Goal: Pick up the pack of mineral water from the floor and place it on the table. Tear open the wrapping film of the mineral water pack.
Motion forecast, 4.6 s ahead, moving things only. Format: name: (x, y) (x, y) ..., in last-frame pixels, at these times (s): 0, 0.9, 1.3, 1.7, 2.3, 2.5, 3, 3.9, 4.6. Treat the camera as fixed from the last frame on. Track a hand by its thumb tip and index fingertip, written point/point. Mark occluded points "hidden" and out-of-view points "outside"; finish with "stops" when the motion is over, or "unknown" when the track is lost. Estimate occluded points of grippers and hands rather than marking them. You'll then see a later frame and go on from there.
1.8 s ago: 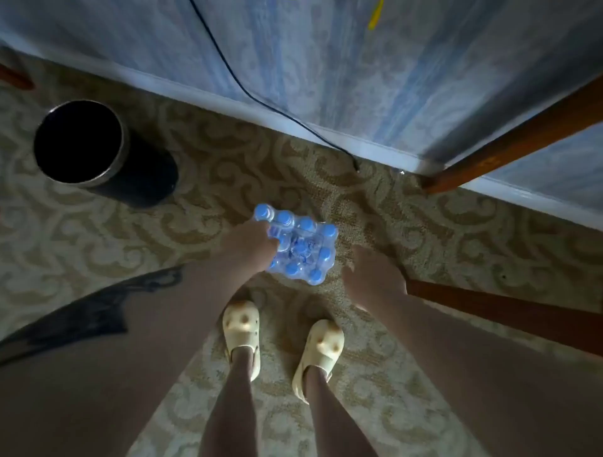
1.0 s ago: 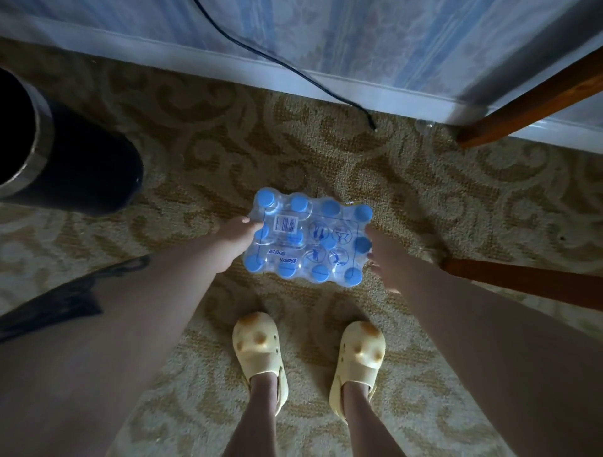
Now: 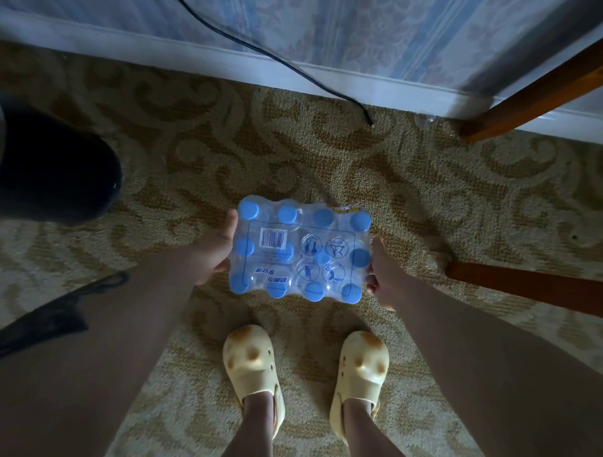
shrink-wrapped pack of water bottles: (300, 251) (389, 370) hidden hidden hidden hidden hidden hidden hidden

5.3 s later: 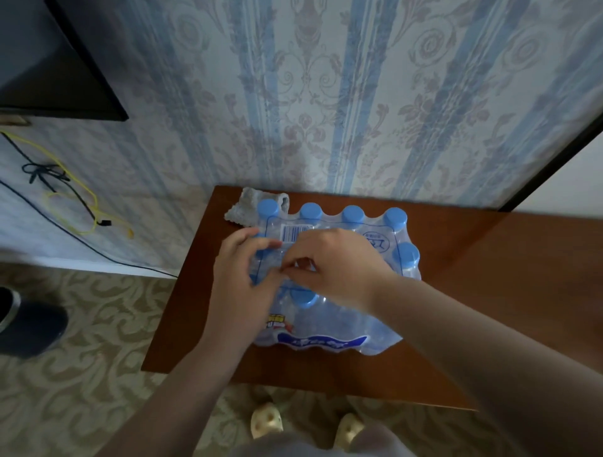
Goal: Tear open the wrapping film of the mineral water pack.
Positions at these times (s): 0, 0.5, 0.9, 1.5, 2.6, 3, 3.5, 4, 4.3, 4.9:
left hand: (290, 264)/(284, 242) (276, 260)/(280, 248) (280, 256)/(279, 245) (279, 256)/(280, 245) (270, 256)/(281, 244) (311, 272)/(313, 261) (377, 313)/(335, 283) (381, 309)/(329, 301) (375, 303)/(324, 314) (336, 254)/(321, 249)
right hand: (280, 267)/(278, 269) (286, 253)/(289, 258) (312, 262)/(313, 262) (369, 268)/(378, 267) (346, 262)/(344, 269) (337, 250)/(340, 242) (327, 261)/(326, 221) (346, 223)/(328, 219) (340, 228)/(321, 216) (361, 238)/(341, 209)

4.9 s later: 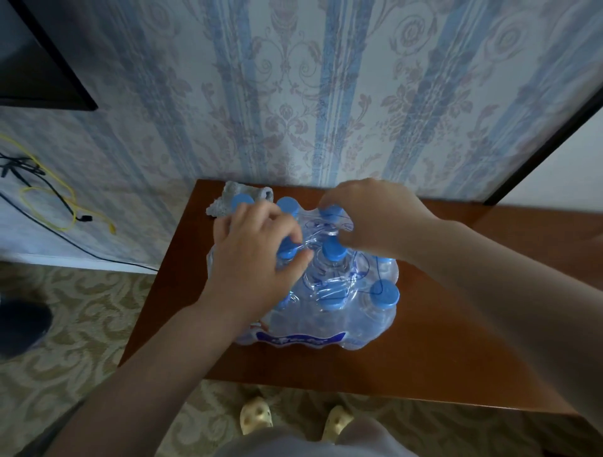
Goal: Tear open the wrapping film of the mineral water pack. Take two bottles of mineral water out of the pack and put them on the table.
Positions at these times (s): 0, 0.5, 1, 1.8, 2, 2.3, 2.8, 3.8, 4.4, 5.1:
water bottle with blue cap: (288, 253) (288, 253) (285, 252) (288, 252) (293, 252) (310, 238) (331, 170) (379, 118) (453, 261) (426, 267)
left hand: (310, 250)/(295, 245) (270, 237)/(290, 221) (271, 250)/(281, 215) (269, 241)/(280, 218) (266, 249)/(288, 217) (263, 240)/(285, 218) (374, 223)/(339, 181) (418, 151)/(417, 122) (404, 212)/(409, 183) (306, 269)/(311, 233)
right hand: (338, 233)/(318, 204) (343, 240)/(331, 239) (265, 260)/(305, 244) (270, 244)/(317, 237) (276, 242)/(319, 235) (306, 205)/(352, 214) (300, 40)/(399, 65) (405, 133)/(370, 112) (447, 262)/(465, 234) (401, 204)/(389, 192)

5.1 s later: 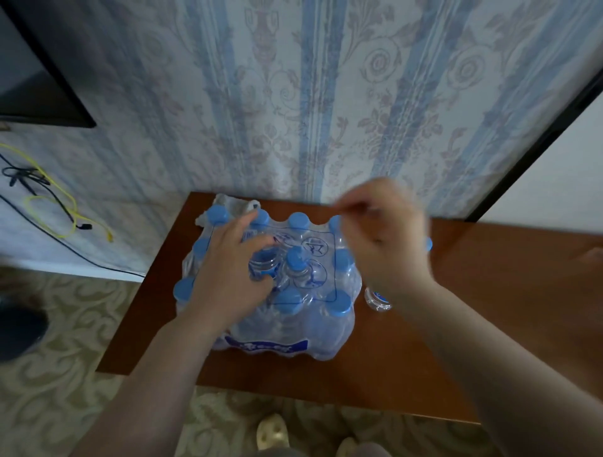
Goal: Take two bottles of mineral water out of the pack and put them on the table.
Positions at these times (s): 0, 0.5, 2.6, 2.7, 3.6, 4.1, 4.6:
shrink-wrapped pack of water bottles: (273, 285) (266, 288) (263, 285) (263, 285) (263, 285) (273, 288) (255, 278)
water bottle with blue cap: (298, 267) (292, 270) (394, 187) (428, 212) (430, 308) (424, 301) (424, 301)
left hand: (272, 276)/(278, 242) (260, 262)/(262, 251) (410, 290)/(402, 247) (434, 304)/(426, 261) (375, 275)/(376, 258) (230, 257)/(176, 231) (211, 258)/(189, 252)
right hand: (344, 216)/(333, 204) (277, 273)/(281, 242) unknown

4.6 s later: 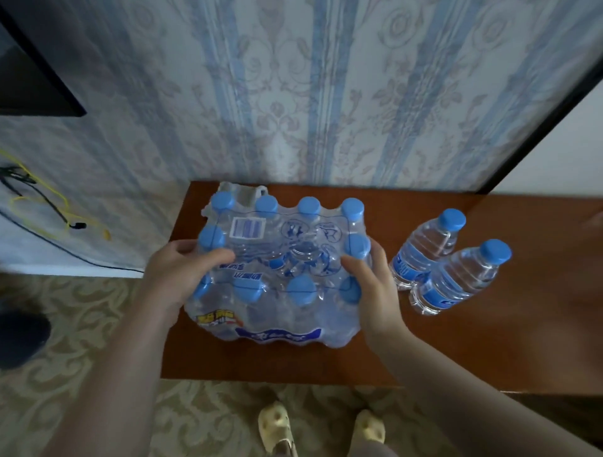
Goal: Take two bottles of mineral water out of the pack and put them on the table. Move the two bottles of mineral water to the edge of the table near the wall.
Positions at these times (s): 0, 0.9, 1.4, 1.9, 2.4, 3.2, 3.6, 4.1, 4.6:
shrink-wrapped pack of water bottles: (278, 269) (223, 245) (225, 251) (225, 251) (225, 251) (225, 251) (225, 251) (225, 251) hidden
water bottle with blue cap: (424, 251) (424, 251) (424, 251) (425, 253) (432, 242) (551, 186) (547, 186) (540, 175) (546, 173)
water bottle with blue cap: (457, 278) (457, 278) (457, 278) (465, 283) (476, 261) (595, 191) (597, 185) (587, 176) (582, 173)
left hand: (235, 251)/(209, 246) (262, 219)/(244, 191) (435, 232)/(445, 202) (457, 233)/(457, 203) (473, 222)/(470, 198) (599, 162)/(589, 144) (588, 161)/(588, 141) (571, 144)/(579, 123) (584, 143)/(587, 122)
right hand: (339, 257)/(354, 234) (283, 228)/(309, 208) (465, 274)/(449, 260) (476, 273)/(472, 238) (492, 246)/(503, 227) outside outside outside outside

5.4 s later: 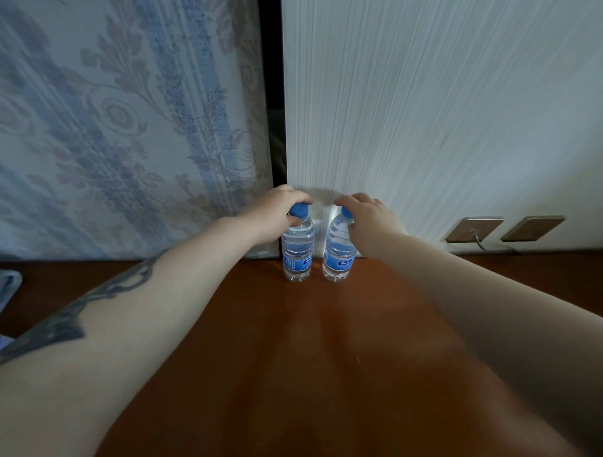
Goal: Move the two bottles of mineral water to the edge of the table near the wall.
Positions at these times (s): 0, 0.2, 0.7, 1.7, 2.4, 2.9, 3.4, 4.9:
left hand: (297, 218)/(311, 199) (296, 217)/(310, 197) (317, 222)/(301, 205) (324, 212)/(302, 206) (320, 218)/(305, 206) (319, 215)/(306, 203) (316, 215)/(305, 198) (316, 238)/(290, 224)
right hand: (356, 224)/(337, 197) (342, 212)/(341, 196) (339, 213)/(350, 203) (332, 214)/(335, 203) (334, 217)/(345, 208) (334, 213)/(344, 204) (333, 213)/(343, 204) (336, 234)/(348, 223)

